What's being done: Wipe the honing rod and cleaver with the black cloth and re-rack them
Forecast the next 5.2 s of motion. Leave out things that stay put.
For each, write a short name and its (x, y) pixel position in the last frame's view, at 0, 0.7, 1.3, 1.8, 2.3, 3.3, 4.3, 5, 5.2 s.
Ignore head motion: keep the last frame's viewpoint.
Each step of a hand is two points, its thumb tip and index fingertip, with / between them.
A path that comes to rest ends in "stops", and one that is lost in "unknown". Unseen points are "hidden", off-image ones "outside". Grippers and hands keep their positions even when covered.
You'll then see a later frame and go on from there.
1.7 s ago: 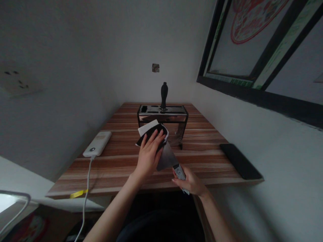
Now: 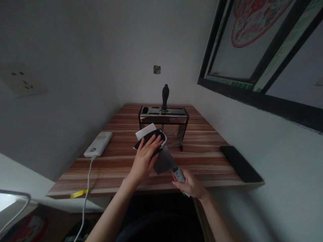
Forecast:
steel cleaver: (163, 158) (155, 158) (160, 155) (153, 157) (149, 161) (158, 154) (156, 154) (151, 152) (145, 149)
black cloth with white edge: (151, 141) (133, 129) (129, 154) (158, 177) (154, 179) hidden (177, 171) (165, 159) (157, 155)
left hand: (156, 153)/(163, 142) (128, 132)/(131, 127) (121, 153)/(126, 145) (151, 172)/(153, 167) (149, 172)/(149, 167) unknown
right hand: (171, 183)/(174, 179) (171, 186)/(174, 183) (175, 179)/(173, 182) (175, 177)/(172, 172) (169, 180)/(172, 172) (175, 173)/(178, 173) (185, 176)/(180, 176) (177, 176)/(178, 175) (176, 176)/(178, 175)

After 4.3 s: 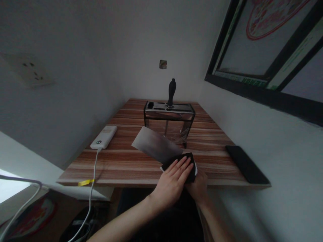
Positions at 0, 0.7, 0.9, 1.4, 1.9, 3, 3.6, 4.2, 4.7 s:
steel cleaver: (160, 149) (155, 147) (149, 145) (163, 154) (164, 154) (159, 149) (168, 154) (161, 152) (167, 153)
black cloth with white edge: (180, 167) (169, 155) (161, 151) (141, 140) (144, 143) hidden (151, 146) (138, 140) (147, 145)
left hand: (181, 180)/(194, 166) (176, 166)/(180, 148) (169, 160)/(171, 143) (152, 146)/(152, 131) (155, 149)/(154, 135) unknown
right hand: (188, 173)/(182, 172) (180, 172)/(181, 171) (179, 172)/(181, 171) (178, 172)/(181, 171) (178, 172)/(181, 171) (186, 171)/(183, 172) (178, 171)/(181, 171) stops

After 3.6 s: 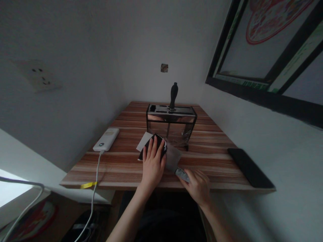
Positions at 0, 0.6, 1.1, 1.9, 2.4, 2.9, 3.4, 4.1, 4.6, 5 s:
steel cleaver: (170, 157) (164, 154) (169, 156) (160, 154) (160, 153) (157, 150) (165, 156) (162, 155) (152, 146) (160, 155)
black cloth with white edge: (153, 149) (140, 143) (150, 148) (179, 167) (177, 164) (169, 159) (146, 145) (138, 144) (160, 154) (179, 168)
left hand: (162, 154)/(164, 141) (149, 147)/(148, 133) (161, 153)/(162, 140) (188, 178)/(195, 163) (186, 176)/(192, 160) (178, 169)/(183, 154) (156, 151)/(157, 138) (148, 147)/(146, 134) (170, 163)/(173, 148) (189, 181)/(194, 165)
right hand: (180, 174)/(184, 174) (180, 175)/(184, 174) (180, 174)/(184, 174) (190, 176)/(185, 177) (188, 176)/(185, 176) (182, 175)/(184, 175) (180, 175)/(183, 174) (180, 175)/(183, 175) (181, 175)/(184, 175) (190, 175)/(184, 176)

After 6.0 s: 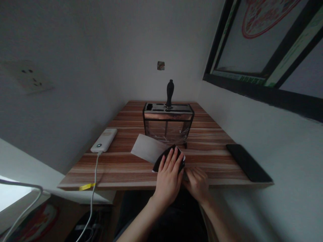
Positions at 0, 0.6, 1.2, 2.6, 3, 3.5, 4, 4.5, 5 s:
steel cleaver: (156, 151) (157, 152) (162, 154) (159, 153) (159, 153) (149, 143) (162, 152) (164, 153) (160, 150)
black cloth with white edge: (169, 161) (171, 163) (141, 144) (174, 166) (174, 165) (158, 153) (139, 140) (145, 145) (175, 162)
left hand: (180, 168)/(183, 153) (180, 173)/(186, 159) (152, 147)/(152, 135) (184, 176)/(189, 161) (185, 175)/(189, 160) (168, 160)/(170, 146) (148, 144)/(147, 131) (156, 149)/(156, 136) (185, 172)/(190, 158)

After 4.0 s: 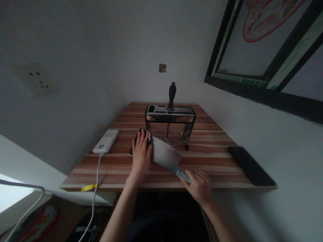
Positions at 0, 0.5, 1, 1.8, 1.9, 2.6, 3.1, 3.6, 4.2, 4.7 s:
steel cleaver: (164, 154) (166, 155) (162, 152) (161, 153) (161, 152) (156, 149) (157, 151) (165, 155) (164, 155) (158, 151)
black cloth with white edge: (141, 142) (147, 147) (176, 163) (177, 165) (175, 164) (168, 158) (171, 162) (145, 145) (143, 145) (169, 161)
left hand: (150, 145)/(149, 133) (158, 151)/(158, 138) (187, 174)/(192, 160) (189, 176)/(194, 161) (188, 175)/(193, 160) (179, 169)/(185, 156) (182, 173)/(189, 160) (156, 149)/(158, 137) (154, 149)/(154, 137) (179, 172)/(185, 157)
right hand: (182, 175)/(184, 174) (181, 175)/(184, 174) (188, 174)/(186, 175) (189, 175)/(185, 174) (187, 175)/(185, 175) (184, 174)/(185, 175) (184, 175)/(185, 175) (182, 175)/(184, 174) (181, 175)/(184, 174) (185, 174)/(185, 175)

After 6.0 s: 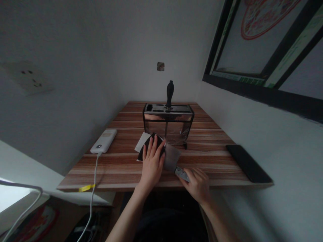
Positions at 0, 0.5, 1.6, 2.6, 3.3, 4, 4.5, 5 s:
steel cleaver: (169, 157) (162, 154) (160, 153) (154, 147) (161, 153) (153, 147) (160, 154) (160, 152)
black cloth with white edge: (152, 149) (138, 142) (178, 166) (165, 156) (137, 142) (163, 156) (180, 166) hidden
left hand: (161, 153)/(164, 141) (147, 145)/(148, 133) (188, 178)/(196, 163) (175, 164)/(180, 151) (145, 144)/(143, 132) (172, 164)/(178, 150) (190, 179)/(197, 163) unknown
right hand: (181, 173)/(183, 172) (180, 174)/(182, 173) (187, 174)/(183, 174) (181, 174)/(184, 174) (180, 173)/(182, 173) (182, 173)/(183, 174) (189, 174)/(182, 174) (185, 174)/(183, 174)

